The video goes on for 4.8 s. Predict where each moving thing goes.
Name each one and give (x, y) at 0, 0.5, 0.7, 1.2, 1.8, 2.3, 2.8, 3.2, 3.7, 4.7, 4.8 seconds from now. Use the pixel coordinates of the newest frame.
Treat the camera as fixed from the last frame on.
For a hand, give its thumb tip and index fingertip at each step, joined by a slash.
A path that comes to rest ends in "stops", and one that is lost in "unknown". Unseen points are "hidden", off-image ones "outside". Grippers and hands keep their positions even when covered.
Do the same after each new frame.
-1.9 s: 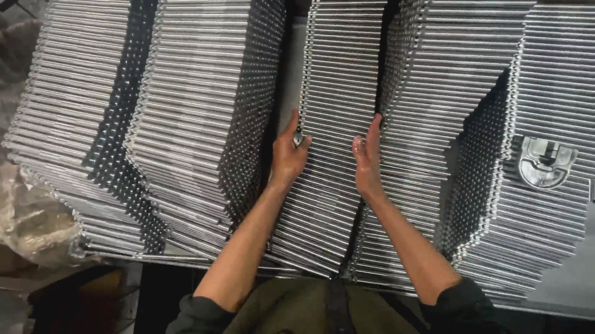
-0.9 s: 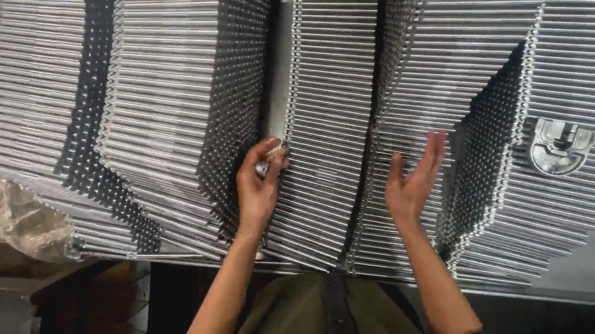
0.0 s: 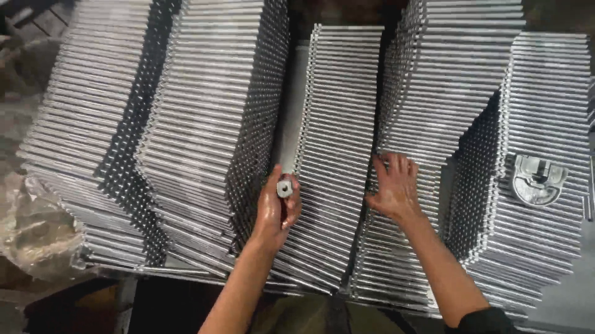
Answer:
small metal ring gauge: (284, 188) (284, 198) (290, 198) (305, 180) hidden hidden hidden hidden (290, 179) (282, 170) (286, 163)
bunch of steel rods: (398, 160) (439, 165) (437, 180) (355, 207) (336, 182) (325, 194) (324, 185) (322, 187) (315, 199) hidden hidden
left hand: (276, 165)/(296, 185) (284, 173)/(296, 189) (290, 173)/(302, 191) (304, 156)/(318, 173) (288, 147)/(302, 161) (294, 154)/(304, 179) (285, 146)/(299, 161) (291, 153)/(299, 177) (298, 154)/(307, 179) (297, 161)/(296, 153) (296, 160)/(290, 141)
right hand: (368, 192)/(374, 161) (417, 158)/(432, 153) (423, 171)/(428, 170) (345, 221)/(342, 215) (359, 194)/(340, 172) (322, 216)/(326, 223) (337, 196)/(326, 186) (321, 203)/(318, 202) (325, 205)/(315, 195) (324, 192)/(329, 160) (331, 181)/(332, 158)

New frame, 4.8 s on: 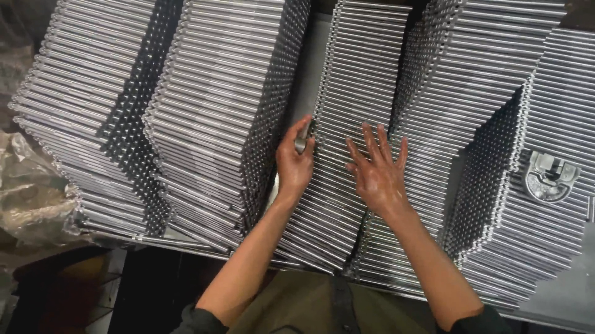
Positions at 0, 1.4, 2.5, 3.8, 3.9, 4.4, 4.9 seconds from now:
small metal ring gauge: (302, 141) (310, 143) (295, 189) hidden hidden hidden hidden
bunch of steel rods: hidden (452, 43) (368, 186) (341, 201) (342, 204) (334, 204) (340, 201)
left hand: (313, 139)/(309, 118) (322, 139)/(313, 110) (290, 165)/(302, 182) (297, 153)/(309, 181) (298, 156)/(309, 182) (293, 159)/(309, 183) (290, 151)/(307, 169)
right hand: (346, 164)/(349, 140) (415, 60)/(468, 18) (334, 185)/(338, 179) (335, 220)/(349, 222) (340, 224)/(348, 219) (342, 225)/(339, 206) (361, 217)/(342, 189)

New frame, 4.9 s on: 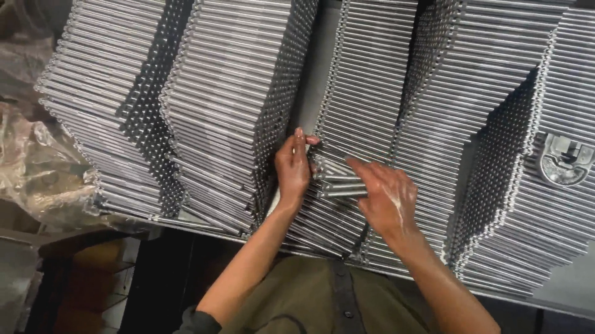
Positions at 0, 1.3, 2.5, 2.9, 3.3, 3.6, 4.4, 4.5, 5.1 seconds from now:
bunch of steel rods: (346, 180) (343, 182) (327, 196) (332, 196) (324, 187) (335, 169) (317, 198) (323, 193) (322, 199)
left hand: (296, 129)/(313, 148) (301, 144)/(314, 172) (300, 151)/(314, 179) (299, 146)/(313, 169) (305, 147)/(316, 173) (284, 143)/(304, 157) (300, 151)/(314, 178) (298, 152)/(312, 179) (292, 154)/(310, 181)
right hand: (366, 195)/(348, 168) (329, 198)/(332, 195) (332, 212)/(322, 206) (340, 206)/(329, 193) (325, 194)/(318, 192) (353, 178)/(336, 164) (332, 203)/(317, 191) (329, 202)/(314, 190) (337, 200)/(317, 188)

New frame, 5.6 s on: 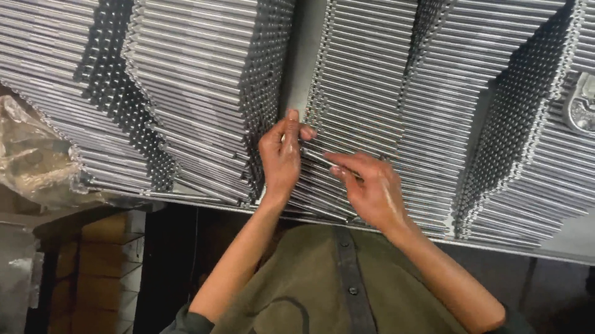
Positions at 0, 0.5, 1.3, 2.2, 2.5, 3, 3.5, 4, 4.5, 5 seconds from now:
small metal ring gauge: (284, 139) (295, 145) (308, 111) (306, 113) (305, 105) (313, 78) (306, 84) (309, 113) (300, 130) (291, 143)
bunch of steel rods: hidden hidden hidden hidden hidden hidden outside outside (388, 67) (371, 87)
left hand: (295, 111)/(312, 134) (299, 116)/(313, 148) (325, 112)/(314, 75) (322, 108)/(308, 74) (323, 102)/(311, 65) (327, 73)/(323, 38) (329, 74)/(330, 63) (337, 109)/(340, 108) (291, 113)/(308, 120) (278, 117)/(303, 132)
right hand: (336, 166)/(327, 156) (332, 166)/(320, 161) (356, 129)/(401, 101) (393, 90)/(422, 63) (390, 99)/(416, 73) (419, 52)/(459, 12) outside outside (373, 42)/outside (342, 115)/(345, 110)

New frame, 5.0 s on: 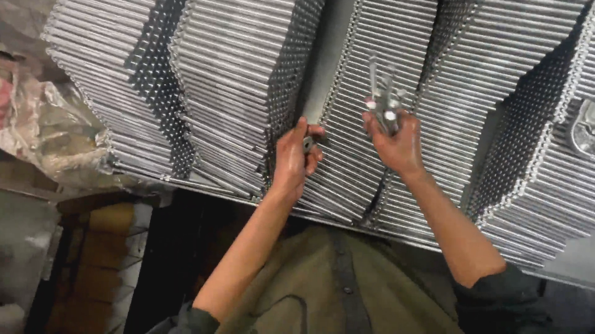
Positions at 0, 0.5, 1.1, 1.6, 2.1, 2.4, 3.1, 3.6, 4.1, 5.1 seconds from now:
small metal ring gauge: (308, 144) hidden hidden hidden hidden hidden hidden (265, 186) hidden hidden
bunch of steel rods: (385, 100) (345, 193) (342, 179) (328, 213) (322, 211) (321, 206) (334, 177) (315, 212) (328, 185) (320, 205)
left hand: (299, 119)/(320, 135) (306, 140)/(312, 166) (270, 150)/(289, 172) (279, 159)/(295, 187) (278, 160)/(292, 188) (278, 164)/(296, 189) (231, 148)/(259, 170) (278, 162)/(287, 190) (237, 154)/(260, 178) (272, 159)/(284, 190)
right hand: (357, 123)/(360, 118) (332, 211)/(337, 213) (369, 198)/(353, 176) (337, 233)/(330, 215) (320, 226)/(321, 213) (313, 222)/(316, 213) (360, 198)/(344, 176) (306, 231)/(311, 226) (347, 201)/(332, 182) (296, 224)/(302, 223)

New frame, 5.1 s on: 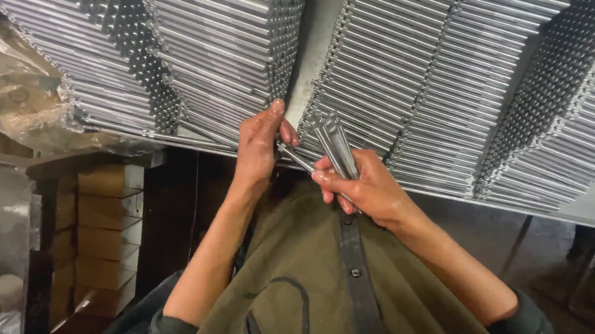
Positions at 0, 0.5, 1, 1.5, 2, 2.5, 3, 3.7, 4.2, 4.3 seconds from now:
small metal ring gauge: hidden hidden hidden hidden (235, 124) (264, 138) (261, 138) (263, 141) stops
bunch of steel rods: (337, 153) (324, 164) (325, 161) (314, 160) (329, 125) (305, 157) (311, 159) (340, 134) (312, 163) (304, 158)
left hand: (278, 98)/(294, 137) (265, 94)/(288, 127) (285, 103)/(303, 137) (292, 105)/(306, 139) (247, 91)/(273, 112) (273, 104)/(293, 135) (267, 108)/(287, 130) (248, 109)/(274, 136) (277, 111)/(293, 143) (280, 114)/(295, 146)
right hand: (311, 176)/(317, 174) (341, 173)/(323, 156) (320, 180)/(322, 188) (317, 173)/(317, 171) (350, 136)/(334, 122) (311, 163)/(303, 158) (316, 163)/(307, 155) (342, 137)/(331, 132) (309, 165)/(298, 157) (309, 163)/(299, 157)

